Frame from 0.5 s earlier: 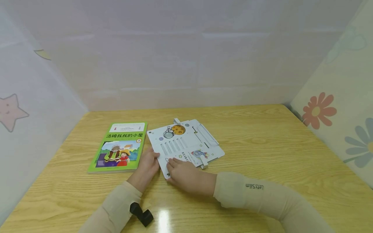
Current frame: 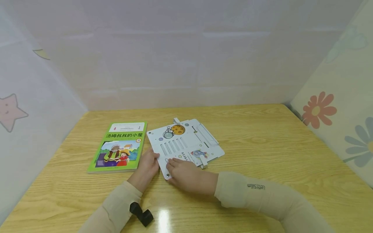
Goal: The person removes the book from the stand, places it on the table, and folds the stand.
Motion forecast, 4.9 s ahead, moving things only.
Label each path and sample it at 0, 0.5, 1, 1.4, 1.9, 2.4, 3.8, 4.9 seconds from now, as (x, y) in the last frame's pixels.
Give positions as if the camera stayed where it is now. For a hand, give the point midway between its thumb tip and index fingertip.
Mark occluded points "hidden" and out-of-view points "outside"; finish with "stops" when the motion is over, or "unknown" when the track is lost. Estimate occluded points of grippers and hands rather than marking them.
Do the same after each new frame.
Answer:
left hand: (162, 149) (161, 149) (162, 149) (162, 149) (162, 150) (162, 149) (163, 144) (165, 138)
right hand: (170, 174) (187, 155) (216, 146) (217, 149) (216, 150) (215, 151) (214, 154) (214, 158)

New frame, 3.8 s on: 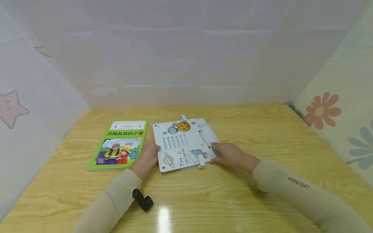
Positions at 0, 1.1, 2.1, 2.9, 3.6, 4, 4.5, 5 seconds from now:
left hand: (164, 143) (165, 136) stops
right hand: (215, 154) (214, 158) (215, 159) (204, 158) (198, 161) stops

